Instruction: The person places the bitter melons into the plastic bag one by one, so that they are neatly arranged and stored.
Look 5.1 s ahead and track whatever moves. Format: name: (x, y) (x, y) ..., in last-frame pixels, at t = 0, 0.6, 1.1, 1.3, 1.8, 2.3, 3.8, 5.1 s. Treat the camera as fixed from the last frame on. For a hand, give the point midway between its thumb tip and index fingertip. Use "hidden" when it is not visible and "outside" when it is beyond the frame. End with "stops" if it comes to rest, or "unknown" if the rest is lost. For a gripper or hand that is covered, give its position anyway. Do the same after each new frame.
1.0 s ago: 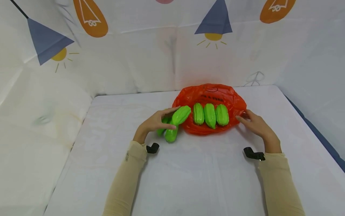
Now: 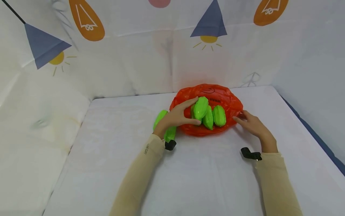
green bitter melon: (201, 108) (204, 109) (203, 110) (201, 111) (204, 114) stops
left hand: (201, 110) (207, 110) (206, 111) (206, 112) (207, 115) (206, 116) (180, 122) (163, 123)

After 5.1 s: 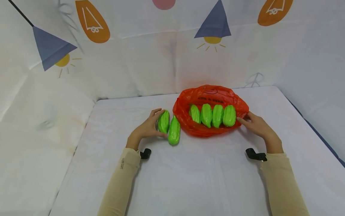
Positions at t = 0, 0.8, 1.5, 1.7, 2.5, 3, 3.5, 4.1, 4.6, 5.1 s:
green bitter melon: (164, 122) (162, 121) (177, 121) (180, 125) (185, 126) (188, 123) (201, 106) (201, 108) (202, 112) (202, 111)
left hand: (166, 123) (164, 122) (177, 124) (181, 127) (186, 129) (191, 125) (204, 108) (204, 108) (206, 111) (207, 111)

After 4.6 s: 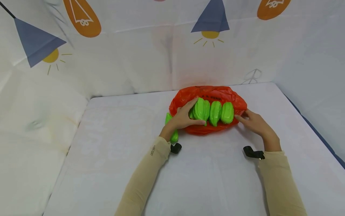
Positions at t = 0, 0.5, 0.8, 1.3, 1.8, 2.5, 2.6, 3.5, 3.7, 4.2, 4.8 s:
left hand: (203, 109) (204, 109) (204, 109) (204, 109) (201, 108) (182, 120) (182, 121) (168, 125) (168, 127) (170, 128) (167, 127)

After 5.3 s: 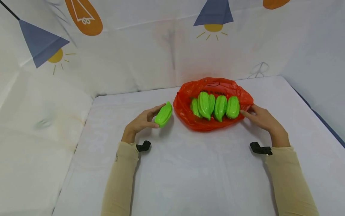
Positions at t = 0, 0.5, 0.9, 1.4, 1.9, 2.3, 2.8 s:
green bitter melon: (163, 115) (178, 116) (184, 117) (209, 107) (220, 107) stops
left hand: (163, 116) (178, 117) (184, 118) (211, 107) (225, 105) stops

